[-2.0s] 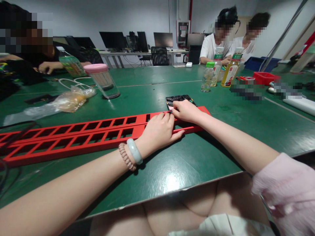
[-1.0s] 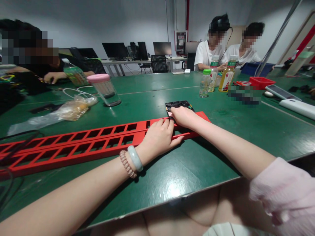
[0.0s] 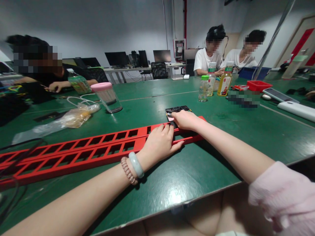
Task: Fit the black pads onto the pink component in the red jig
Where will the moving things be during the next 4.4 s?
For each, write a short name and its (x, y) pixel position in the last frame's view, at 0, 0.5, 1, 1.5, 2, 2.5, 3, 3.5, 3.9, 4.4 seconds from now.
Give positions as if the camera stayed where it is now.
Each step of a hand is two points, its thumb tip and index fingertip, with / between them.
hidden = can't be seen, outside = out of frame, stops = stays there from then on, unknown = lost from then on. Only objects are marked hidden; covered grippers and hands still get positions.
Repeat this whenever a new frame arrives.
right hand: (174, 120)/(173, 120) (172, 119)/(172, 118) (180, 112)/(177, 110) (180, 114)/(177, 113) (178, 117)/(177, 118) (177, 116)/(176, 118) (182, 113)/(175, 105) (183, 111)/(185, 105) (179, 113)/(179, 114) (178, 118)/(180, 119)

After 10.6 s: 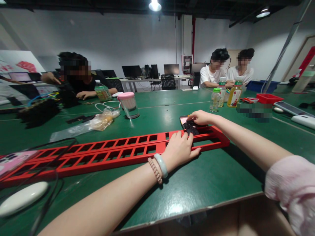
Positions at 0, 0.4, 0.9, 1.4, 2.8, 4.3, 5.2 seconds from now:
right hand: (195, 122)/(187, 121) (193, 122)/(186, 119) (194, 122)/(189, 123) (194, 126)/(186, 121) (204, 131)/(197, 121) (202, 133)/(196, 125) (202, 133)/(196, 127)

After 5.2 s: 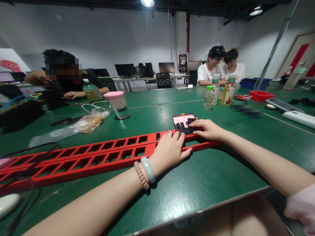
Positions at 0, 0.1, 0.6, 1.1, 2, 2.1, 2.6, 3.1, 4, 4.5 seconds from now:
right hand: (194, 134)/(188, 128) (194, 134)/(188, 128) (194, 133)/(188, 130) (193, 130)/(188, 131) (191, 130)/(187, 132) (191, 130)/(187, 129) (201, 123)/(194, 121) (196, 125)/(190, 123) (194, 128)/(190, 127) (196, 127)/(192, 123)

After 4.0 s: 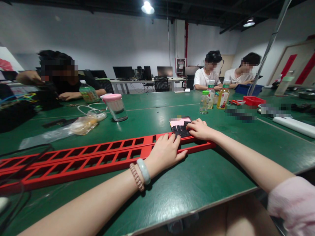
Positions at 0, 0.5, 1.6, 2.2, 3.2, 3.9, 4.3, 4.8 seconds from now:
right hand: (190, 131)/(186, 130) (192, 130)/(188, 127) (191, 131)/(188, 124) (190, 132)/(186, 126) (189, 134)/(185, 129) stops

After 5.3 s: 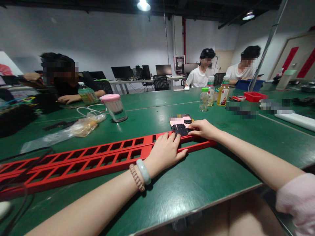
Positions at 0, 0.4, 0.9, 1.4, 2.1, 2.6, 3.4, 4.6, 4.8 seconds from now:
right hand: (189, 134)/(188, 132) (189, 135)/(188, 133) (189, 133)/(190, 135) (195, 120)/(193, 121) (190, 127)/(189, 128) (195, 120)/(194, 117) (187, 120)/(184, 123) stops

